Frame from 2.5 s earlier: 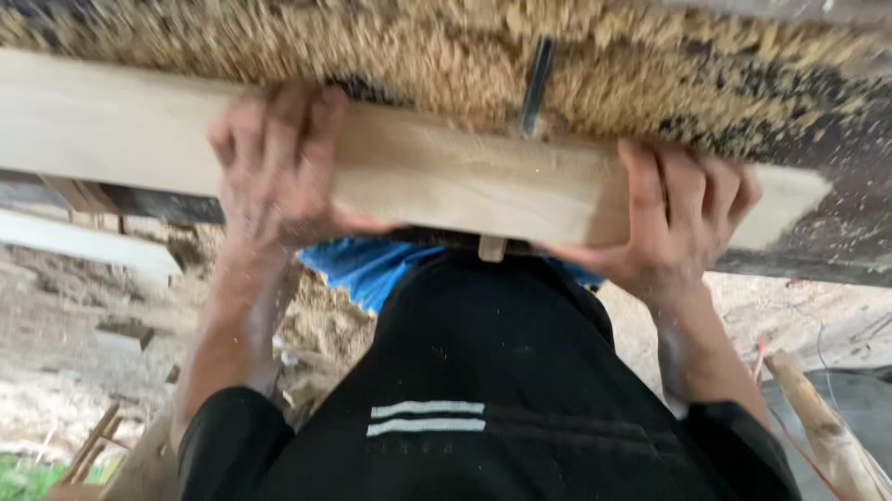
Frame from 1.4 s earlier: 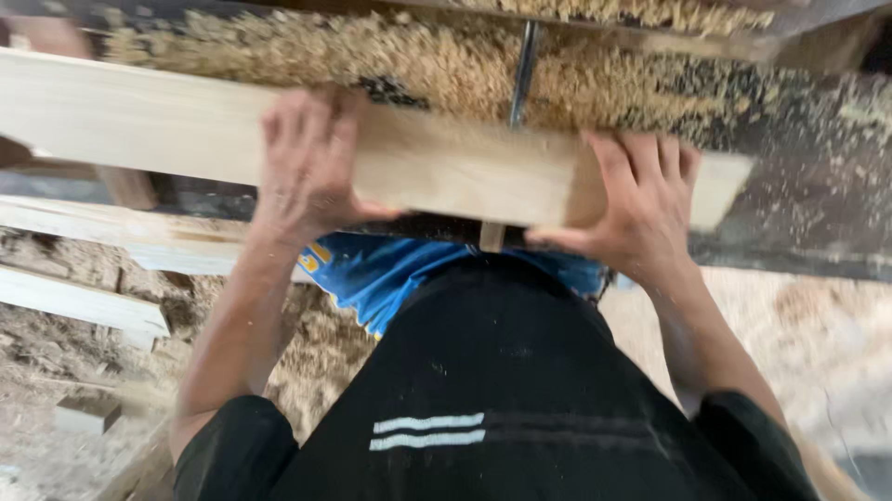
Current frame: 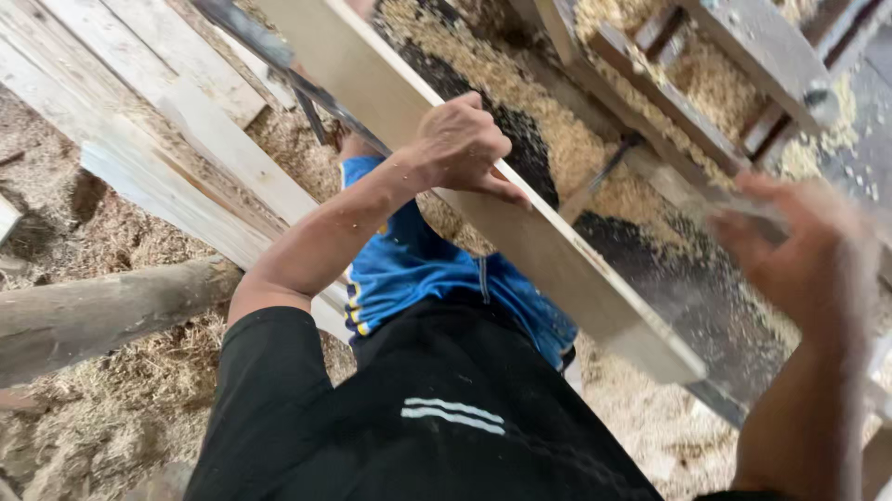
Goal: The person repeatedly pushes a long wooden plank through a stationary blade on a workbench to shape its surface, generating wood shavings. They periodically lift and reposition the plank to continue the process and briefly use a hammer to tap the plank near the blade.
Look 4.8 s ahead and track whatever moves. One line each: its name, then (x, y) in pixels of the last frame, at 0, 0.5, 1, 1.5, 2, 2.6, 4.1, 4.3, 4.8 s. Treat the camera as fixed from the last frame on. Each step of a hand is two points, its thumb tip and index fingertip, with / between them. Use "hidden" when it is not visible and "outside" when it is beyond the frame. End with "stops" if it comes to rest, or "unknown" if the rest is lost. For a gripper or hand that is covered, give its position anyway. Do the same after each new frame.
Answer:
long pale wooden plank: (439, 160) (454, 127) (407, 92) (476, 81) (339, 51) (470, 128) (490, 187) (483, 174) (443, 174)
black-handled claw hammer: (309, 111) (309, 111) (309, 111) (272, 124) (224, 141) (624, 256) (746, 273) (764, 328) (741, 347)
left hand: (518, 215)/(469, 168) (501, 92)/(443, 70) (237, 107)/(254, 130) (339, 101)/(338, 109) (267, 177)/(284, 198) (504, 332)/(510, 312) (607, 302)/(604, 278) (604, 296)/(603, 281) (648, 300)/(653, 289)
right hand: (715, 217)/(741, 192) (567, 272)/(576, 274) (465, 237)/(495, 203) (433, 331)/(488, 291) (411, 257)/(425, 190) (570, 279)/(563, 274) (844, 265)/(798, 277) outside/(837, 319) (878, 406)/(822, 400)

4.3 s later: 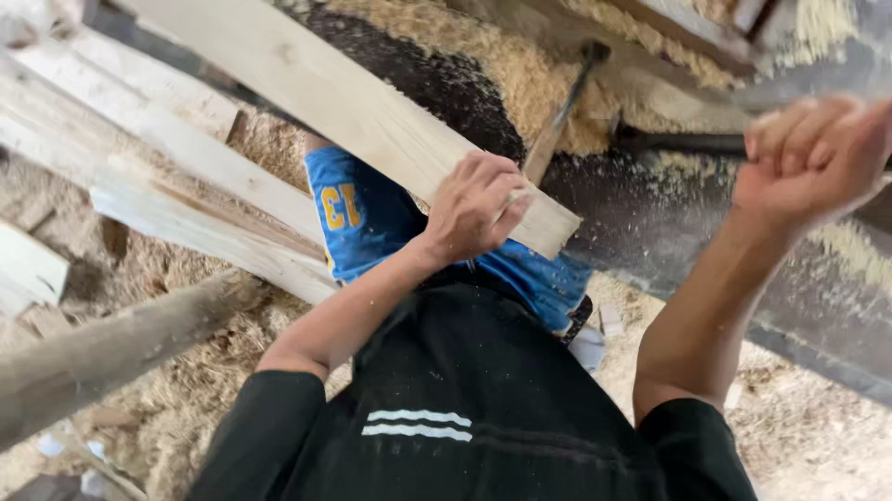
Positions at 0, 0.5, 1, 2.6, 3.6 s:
long pale wooden plank: (293, 77) (256, 98) (251, 90) stops
black-handled claw hammer: (718, 145) (703, 178) (769, 177) outside outside
small metal nail: hidden hidden (459, 131) outside hidden
left hand: (521, 174)/(514, 158) (580, 162)/(583, 148) (429, 105)/(439, 79) outside outside
right hand: (879, 57)/(804, 99) (875, 188)/(808, 206) (852, 281)/(795, 266) outside outside

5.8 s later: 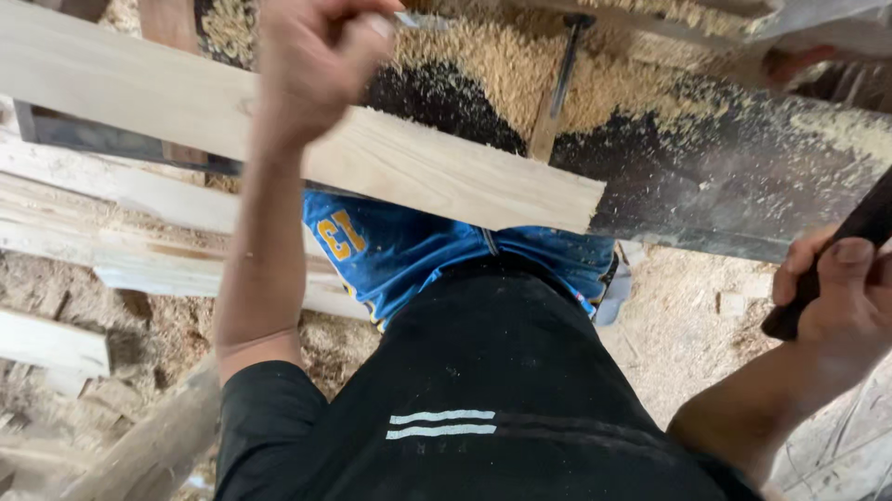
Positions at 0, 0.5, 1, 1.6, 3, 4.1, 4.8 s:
black-handled claw hammer: (853, 237) (775, 219) (769, 199) (768, 197) (766, 164) (741, 192) (848, 227)
small metal nail: hidden hidden hidden hidden hidden (561, 108) (570, 88)
right hand: (849, 228)/(817, 246) (762, 242)/(793, 221) (758, 225)/(781, 204) (761, 223)/(781, 202) (731, 217)/(791, 180) (664, 221)/(693, 178) (700, 183)/(709, 162)

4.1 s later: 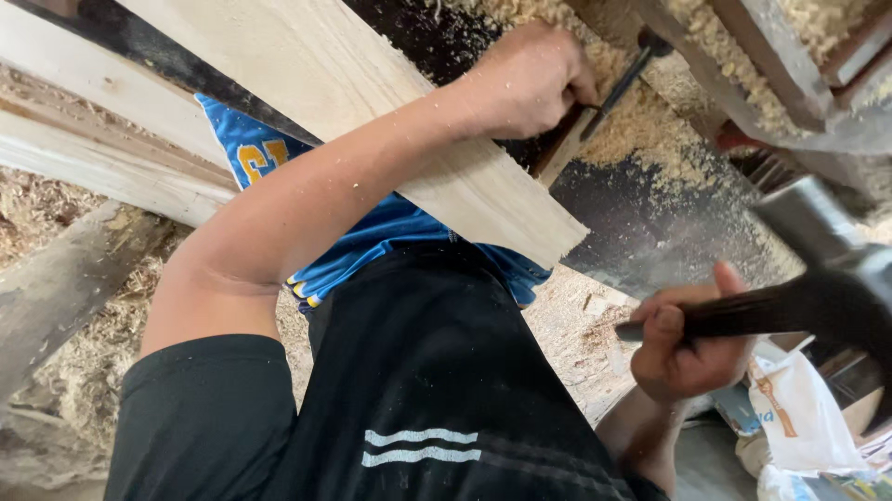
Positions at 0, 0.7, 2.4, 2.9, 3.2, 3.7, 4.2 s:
long pale wooden plank: (286, 49) (286, 49) (286, 49) (304, 83) (329, 99) (400, 123) (486, 112)
black-handled claw hammer: (767, 309) (887, 434) hidden hidden hidden hidden hidden
small metal nail: (590, 107) (610, 88) hidden hidden hidden hidden hidden
left hand: (554, 90)/(589, 94) (571, 80)/(597, 84) (420, 273)/(417, 231) (411, 225)/(452, 119) (412, 215)/(456, 97) (435, 217)/(437, 99) (420, 191)/(407, 44)
right hand: (674, 305)/(720, 268) (741, 302)/(756, 277) unknown

